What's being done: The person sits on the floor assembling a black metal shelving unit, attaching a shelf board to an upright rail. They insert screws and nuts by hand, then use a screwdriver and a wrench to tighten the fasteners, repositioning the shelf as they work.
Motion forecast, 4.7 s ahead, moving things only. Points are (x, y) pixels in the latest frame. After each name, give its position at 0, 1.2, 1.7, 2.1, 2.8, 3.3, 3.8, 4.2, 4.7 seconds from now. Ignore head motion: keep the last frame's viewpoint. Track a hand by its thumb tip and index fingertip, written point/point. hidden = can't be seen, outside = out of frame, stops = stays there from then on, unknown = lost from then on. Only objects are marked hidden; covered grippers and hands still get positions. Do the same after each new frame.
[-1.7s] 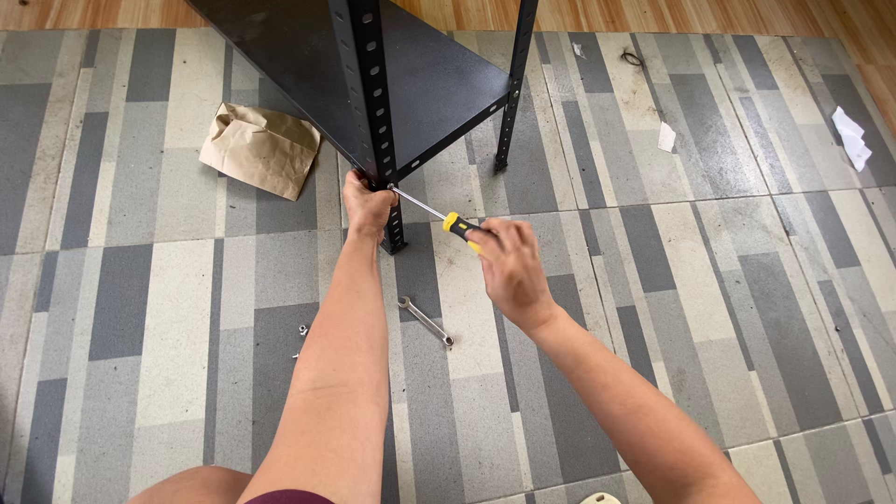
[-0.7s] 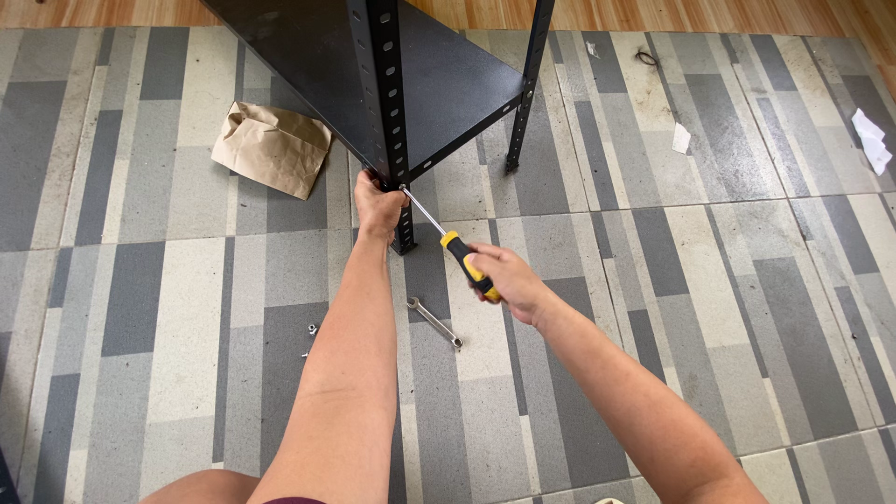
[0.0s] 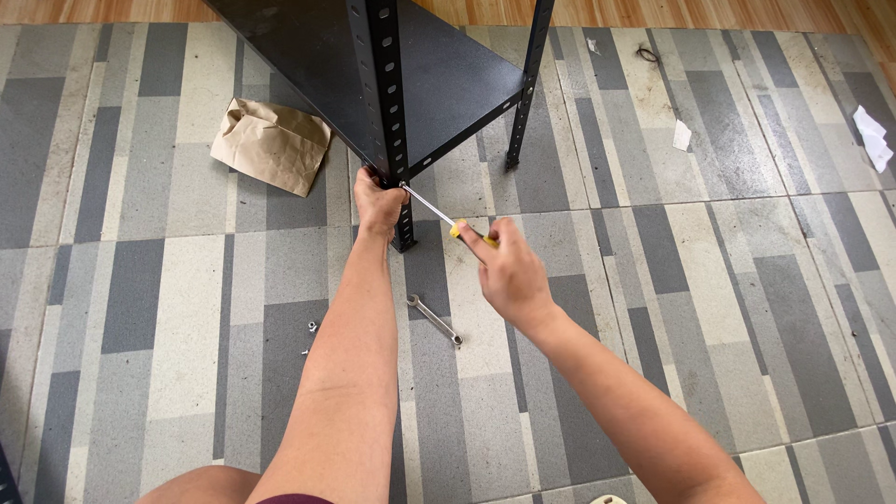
yellow and black screwdriver: (458, 228) (455, 235) (453, 238) (401, 311) (309, 318) stops
black perforated metal rail: (385, 90) (389, 93) (389, 96) (386, 101) (397, 105) (404, 99) stops
left hand: (406, 194)/(389, 171) (407, 198)/(389, 171) (407, 198)/(391, 173) (406, 195)/(387, 168) (390, 170)/(393, 176) (384, 160)/(395, 177) (387, 162)/(398, 177) (383, 162)/(398, 176) (377, 160)/(396, 187)
right hand: (486, 256)/(463, 226) (466, 266)/(482, 240) (468, 261)/(470, 240) (409, 295)/(421, 262) (406, 187)/(411, 187) (415, 187)/(417, 189) (418, 185)/(421, 184) (430, 200)/(433, 188) (452, 200)/(442, 197)

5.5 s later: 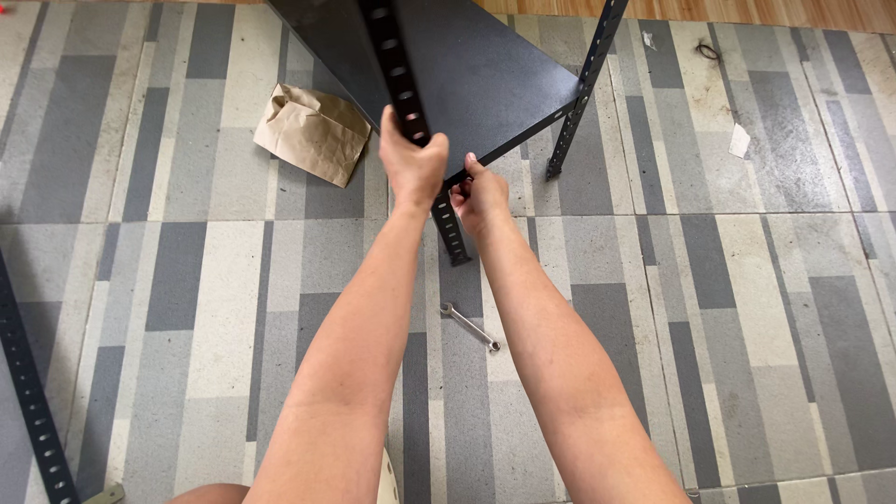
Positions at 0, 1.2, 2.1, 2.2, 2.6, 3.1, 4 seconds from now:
black shelf board: (441, 63) (450, 67) (429, 72) (441, 69) (415, 70) (441, 82) (442, 82)
black perforated metal rail: (406, 109) (418, 150) (266, 240) (253, 241) (175, 295) (168, 261) (168, 261)
black perforated metal rail: (599, 49) (599, 49) (606, 36) (625, 31) (602, 19) (606, 47) (591, 29)
left hand: (434, 135)/(420, 123) (436, 174)/(427, 154) (276, 277)/(245, 247) (268, 281)/(235, 253) (210, 322)/(169, 305) (412, 248)/(391, 239) (429, 238)/(441, 197)
right hand: (470, 154)/(466, 170) (469, 170)/(462, 177) (480, 188)/(473, 183) (494, 181)/(490, 180) (483, 181)/(481, 174) (482, 204)/(482, 175) (476, 187)/(474, 189)

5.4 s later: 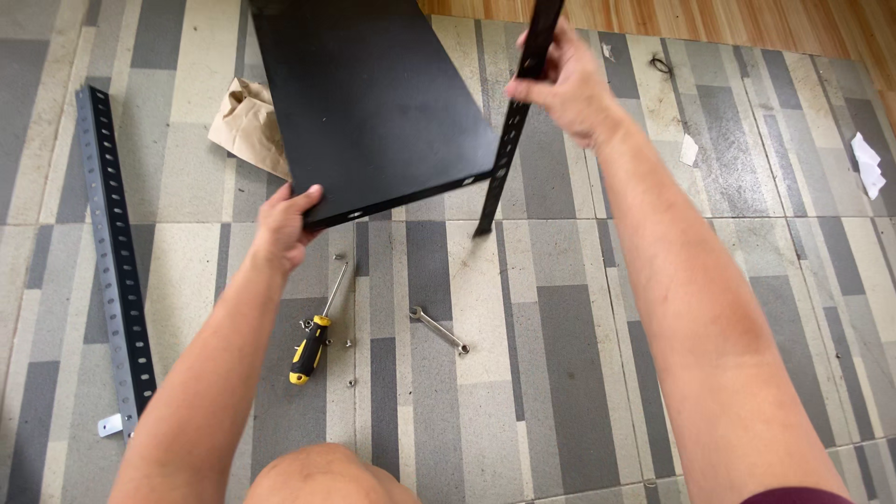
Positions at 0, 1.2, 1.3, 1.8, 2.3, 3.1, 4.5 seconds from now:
black shelf board: (371, 95) (403, 66) (401, 68) (447, 79) (496, 100) (511, 102) (547, 99)
black perforated metal rail: (529, 73) (329, 69) (326, 73) (327, 82) (369, 88) (383, 95) (347, 48)
left hand: (318, 187)/(320, 182) (349, 212)/(336, 181) (349, 213)/(333, 181) (342, 221)/(330, 190) (374, 218)/(362, 187) (376, 213)/(363, 182) (370, 70)/(330, 5)
right hand: (507, 93)/(523, 30) (447, 187)/(449, 165) (440, 185)/(444, 173) (402, 149)/(404, 148) (435, 154)/(434, 158) (433, 340)/(435, 326) (438, 346)/(443, 332)

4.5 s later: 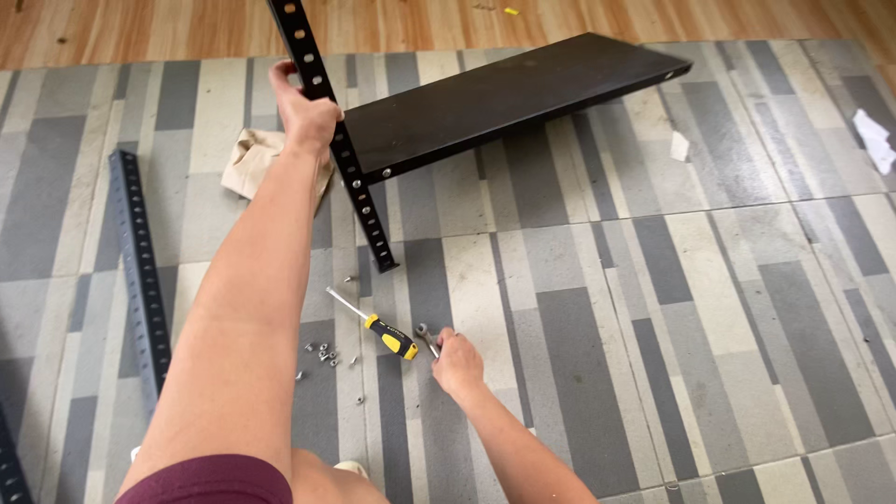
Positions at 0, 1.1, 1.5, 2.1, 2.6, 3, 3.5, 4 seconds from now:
silver wrench: (433, 346) (377, 240) (384, 227) (387, 220) hidden hidden hidden hidden
black shelf board: (504, 102) (472, 95) (452, 94) (463, 93) (470, 102) (462, 99) (456, 95) (450, 96)
black perforated metal rail: (315, 84) (324, 83) (329, 82) (330, 84) (330, 87) (328, 85) (331, 89) (336, 89)
left hand: (337, 100)/(296, 51) (352, 124)/(333, 102) (347, 122)/(325, 103) (348, 124)/(327, 102) stops
right hand: (438, 354)/(442, 339) (380, 225)/(379, 215) (386, 216)/(386, 210) (384, 213)/(380, 210) (394, 197)/(392, 209) (377, 187)/(378, 198) (323, 234)/(383, 196) (321, 229)/(363, 213)

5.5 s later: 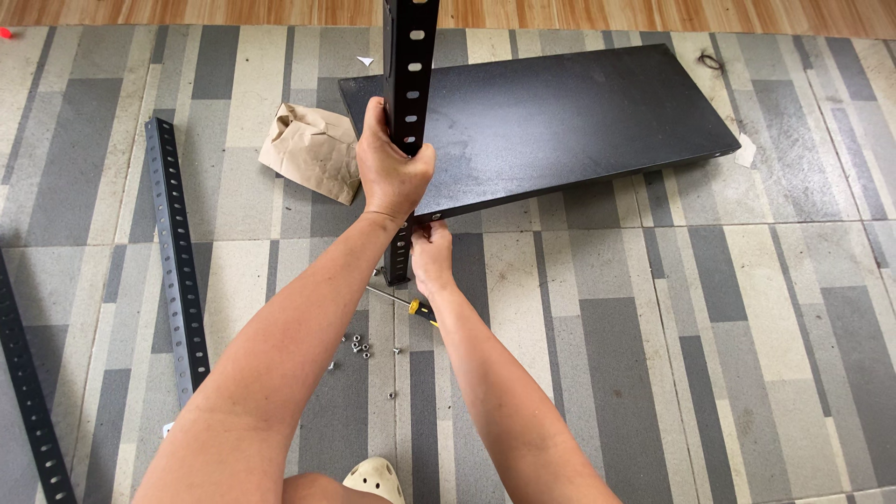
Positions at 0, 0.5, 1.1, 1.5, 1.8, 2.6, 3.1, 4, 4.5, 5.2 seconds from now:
silver wrench: hidden hidden (441, 237) (438, 231) (434, 232) (424, 232) (425, 232) (471, 281) (491, 303) (533, 270)
right hand: (413, 226)/(413, 217) (438, 226)/(433, 221) (436, 222)/(434, 219) (438, 219)/(440, 216) (447, 218)/(443, 216) (451, 205)/(440, 215) (449, 202)/(440, 220) (418, 242)/(415, 234) (495, 288)/(480, 282) (516, 262)/(512, 256)

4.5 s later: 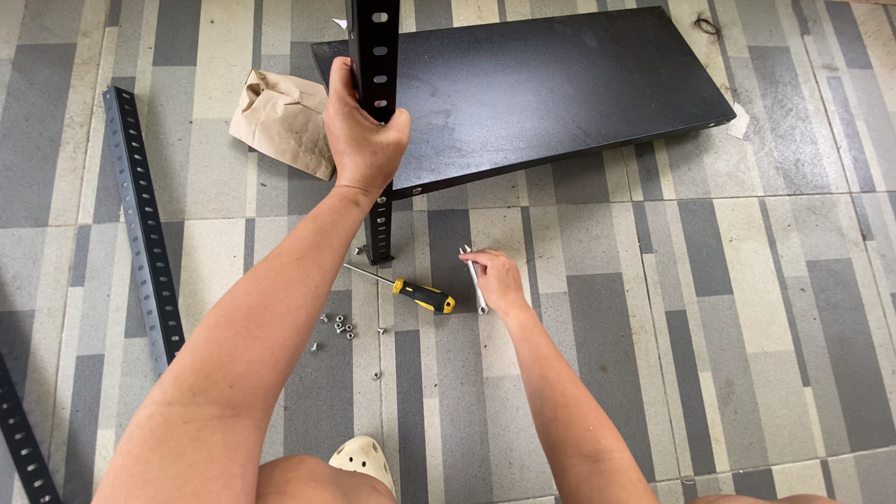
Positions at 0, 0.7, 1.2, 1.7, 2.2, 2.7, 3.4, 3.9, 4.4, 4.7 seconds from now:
silver wrench: (475, 280) (518, 246) (456, 198) (463, 192) (461, 191) (472, 183) (469, 196) (463, 201) (447, 208) (437, 212)
right hand: (479, 265)/(464, 259) (500, 238)/(496, 232) (440, 189)/(433, 186) (461, 182)/(439, 179) (443, 186)/(430, 182) (454, 181)/(441, 176) (473, 183)/(439, 180) (448, 190)/(431, 190) (433, 193)/(432, 195) (427, 200)/(423, 198)

